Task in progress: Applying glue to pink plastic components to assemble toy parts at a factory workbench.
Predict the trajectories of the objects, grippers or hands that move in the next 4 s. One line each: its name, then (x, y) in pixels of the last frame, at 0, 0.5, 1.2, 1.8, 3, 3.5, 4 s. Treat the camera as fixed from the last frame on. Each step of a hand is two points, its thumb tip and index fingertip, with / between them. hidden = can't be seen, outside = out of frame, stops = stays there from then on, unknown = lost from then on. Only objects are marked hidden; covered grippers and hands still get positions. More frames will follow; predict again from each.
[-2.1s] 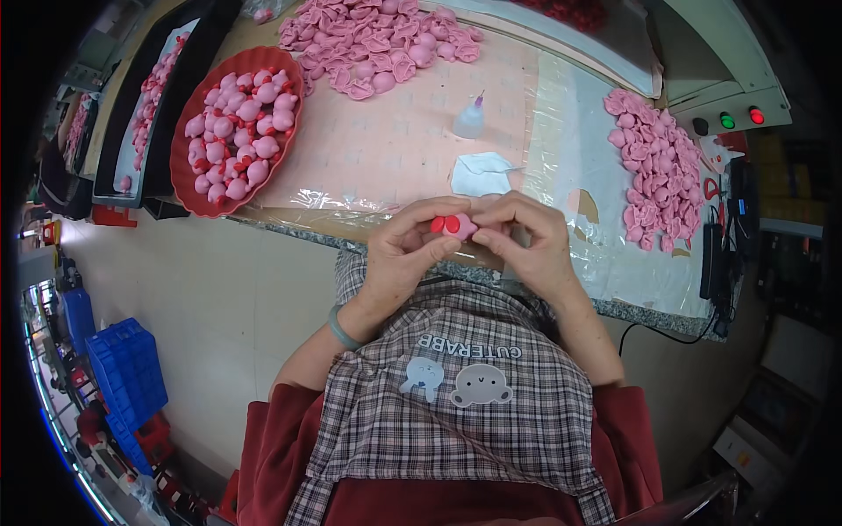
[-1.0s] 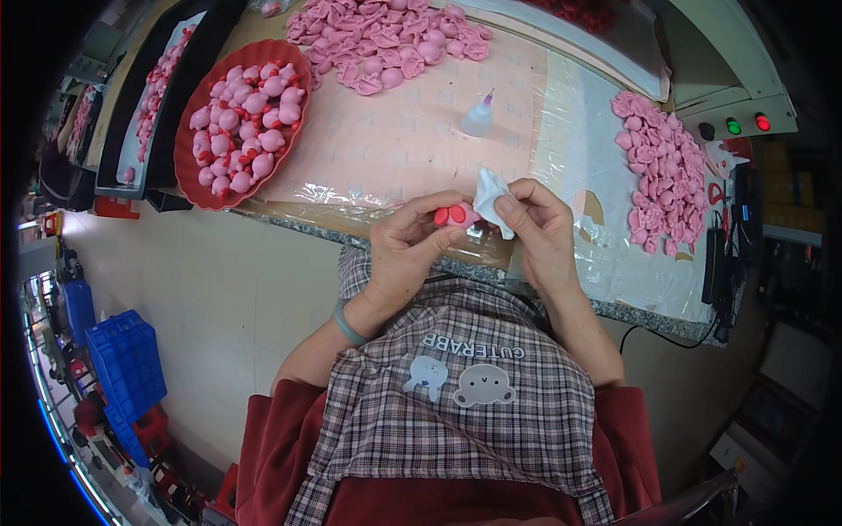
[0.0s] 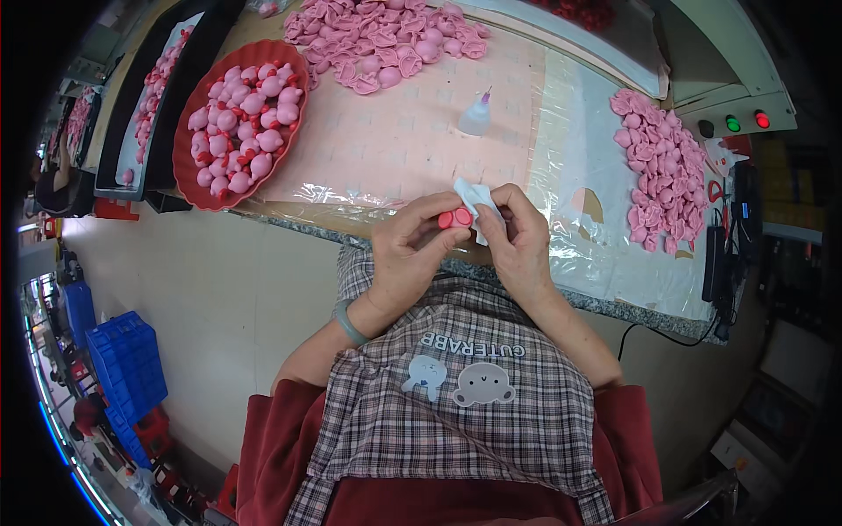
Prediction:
white wiping tissue: (475, 201) (475, 199) (480, 201) (487, 203) (494, 184) stops
left hand: (461, 234)/(456, 199) (460, 233)/(453, 202) (462, 237)/(461, 209) (460, 235)/(455, 199) (456, 241)/(454, 205) (462, 247)/(460, 214) (460, 248)/(459, 215)
right hand: (478, 208)/(479, 208) (476, 210)/(472, 204) (478, 217)/(473, 203) (487, 207)/(480, 198) (483, 228)/(486, 217) stops

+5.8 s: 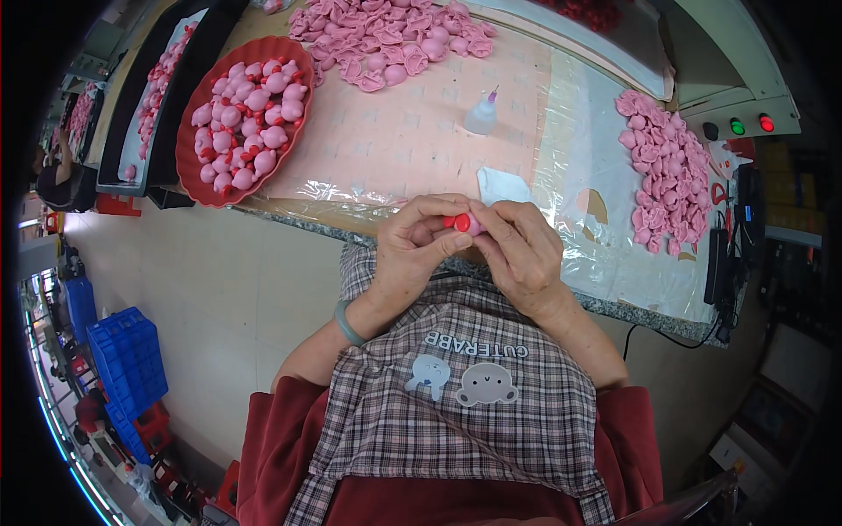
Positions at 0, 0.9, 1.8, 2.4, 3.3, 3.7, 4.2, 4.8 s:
left hand: (465, 239)/(461, 205) (463, 232)/(460, 205) (460, 237)/(453, 225) (471, 234)/(462, 214) (468, 238)/(474, 208) stops
right hand: (479, 232)/(478, 202) (482, 232)/(476, 197) (466, 244)/(469, 205) (474, 238)/(474, 195) (486, 228)/(488, 218) stops

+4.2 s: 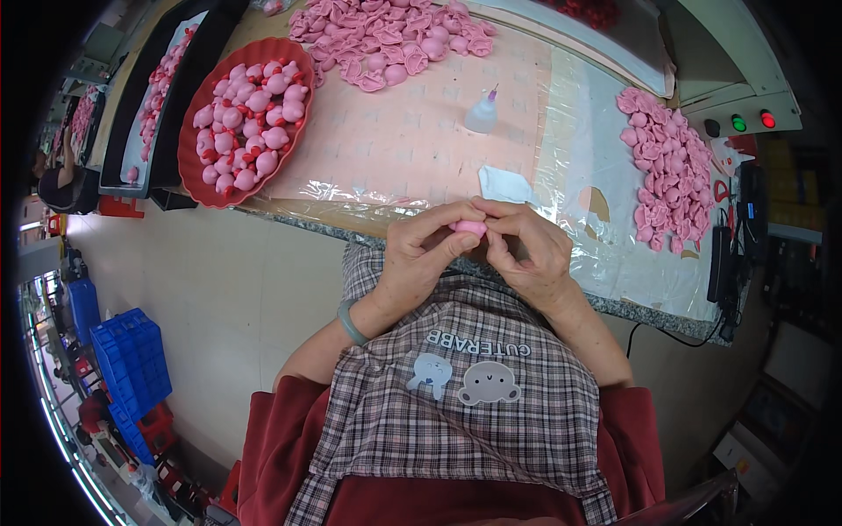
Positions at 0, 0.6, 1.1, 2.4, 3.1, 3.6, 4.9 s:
pink toy with red feet: (468, 227) (468, 227) (469, 227) (470, 228) (468, 228) (461, 216) (448, 202)
white wiping tissue: (504, 184) (504, 184) (504, 184) (504, 184) (504, 184) (499, 188) (479, 181)
left hand: (472, 238)/(478, 212) (473, 237)/(479, 211) (472, 237)/(479, 211) (472, 241)/(477, 212) (471, 240)/(476, 210) (461, 225)/(468, 196) (430, 201)/(450, 177)
right hand: (487, 226)/(491, 221) (488, 225)/(492, 221) (489, 227)/(491, 221) (486, 226)/(492, 221) (484, 225)/(491, 221) (516, 197)/(519, 174) (497, 196)/(496, 172)

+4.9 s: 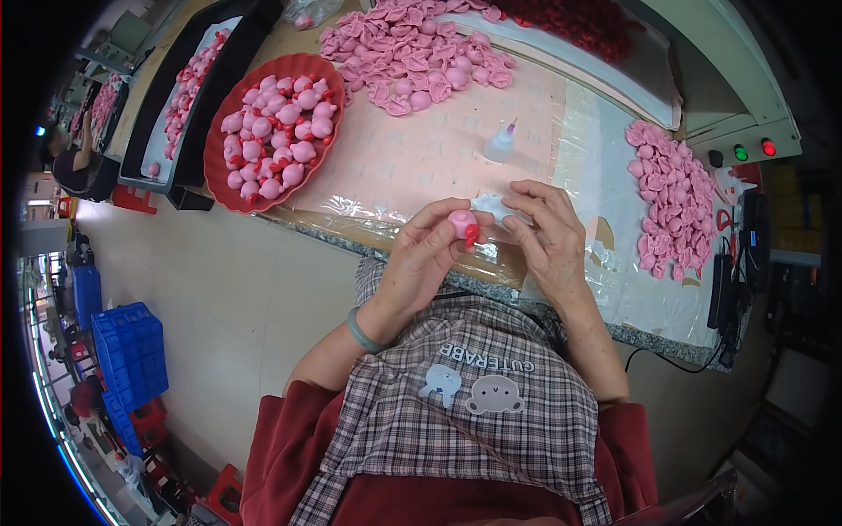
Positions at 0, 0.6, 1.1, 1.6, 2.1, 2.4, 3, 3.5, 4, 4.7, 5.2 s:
pink toy with red feet: (464, 225) (480, 242) (463, 228) (471, 243) (473, 247) (476, 241) (326, 163) hidden hidden hidden hidden
white wiping tissue: (495, 206) (491, 204) (491, 204) (497, 221) (478, 224) (492, 198) (482, 200) (489, 197) stops
pink plastic toy half shell: hidden hidden hidden hidden hidden hidden hidden hidden hidden (504, 67) (456, 154)
left hand: (448, 222)/(467, 201) (474, 248)/(476, 223) (450, 223)/(464, 207) (453, 224)/(476, 221) (465, 235)/(476, 224) (460, 228)/(482, 220) (324, 161)/(330, 142) (290, 129)/(288, 112) (498, 87)/(505, 78) (496, 90)/(501, 79) (460, 145)/(461, 134)
right hand: (510, 221)/(510, 198) (484, 248)/(485, 212) (518, 230)/(520, 184) (513, 237)/(512, 219) (489, 228)/(494, 222) (510, 210)/(510, 195) (519, 217)/(511, 197) (543, 209)/(536, 189) (595, 98)/(593, 89) (592, 48)/(593, 34) (618, 107)/(599, 99)

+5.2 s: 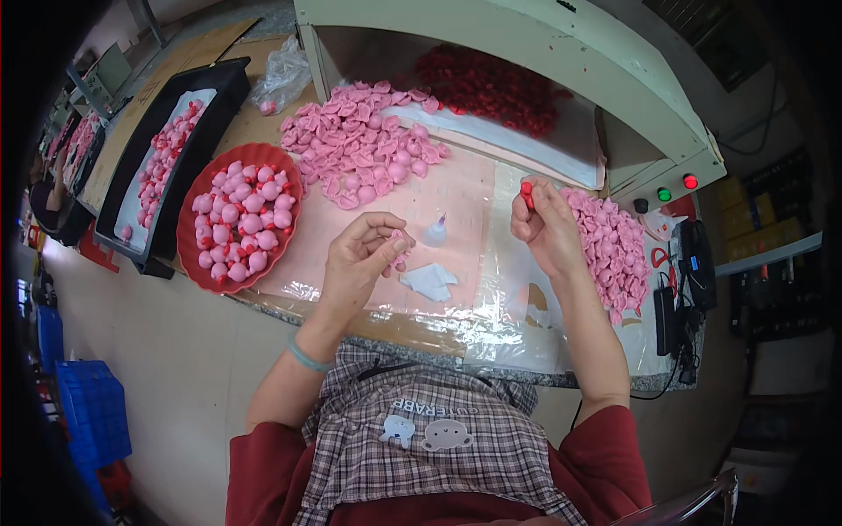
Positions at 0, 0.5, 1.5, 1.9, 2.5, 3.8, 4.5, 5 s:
pink plastic toy half shell: (399, 246) (426, 310) (439, 318) (432, 315) (434, 309) (441, 315) (445, 319) (425, 300)
red plastic toy feet: (528, 195) (480, 280) (451, 313) (444, 317) (446, 306) (443, 330) (446, 330) (428, 312)
left hand: (401, 239)/(402, 228) (422, 305)/(432, 288) (437, 327)/(443, 312) (432, 323)/(437, 306) (428, 313)/(435, 307) (430, 341)/(434, 299) (437, 341)/(443, 304) (417, 321)/(419, 283)
right hand: (538, 187)/(521, 182) (478, 289)/(466, 276) (450, 329)/(447, 309) (446, 329)/(442, 309) (443, 321)/(443, 300) (444, 340)/(450, 302) (448, 335)/(454, 306) (441, 324)/(449, 278)

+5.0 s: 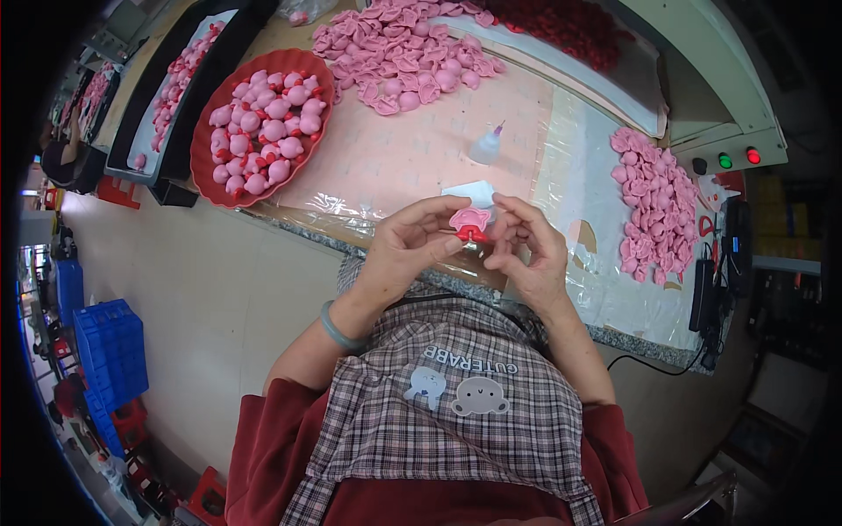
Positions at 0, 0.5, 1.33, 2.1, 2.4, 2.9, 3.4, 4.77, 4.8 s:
pink plastic toy half shell: (470, 220) (448, 212) (477, 233) hidden hidden (484, 237) stops
red plastic toy feet: (472, 234) (449, 229) (472, 249) hidden hidden (479, 254) stops
glue bottle with purple nozzle: (487, 146) (491, 144) (564, 229) (552, 249) (549, 251) (543, 252) (542, 253) (547, 248) (547, 248)
left hand: (459, 243)/(464, 200) (430, 229)/(449, 189) (460, 252)/(479, 211) unknown
right hand: (484, 251)/(499, 199) (489, 160)/(500, 129) (573, 230)/(583, 177) (556, 252)/(582, 190) (552, 253)/(578, 192) (535, 259)/(569, 202) (538, 260)/(569, 201) (544, 252)/(571, 200) (548, 251)/(573, 200)

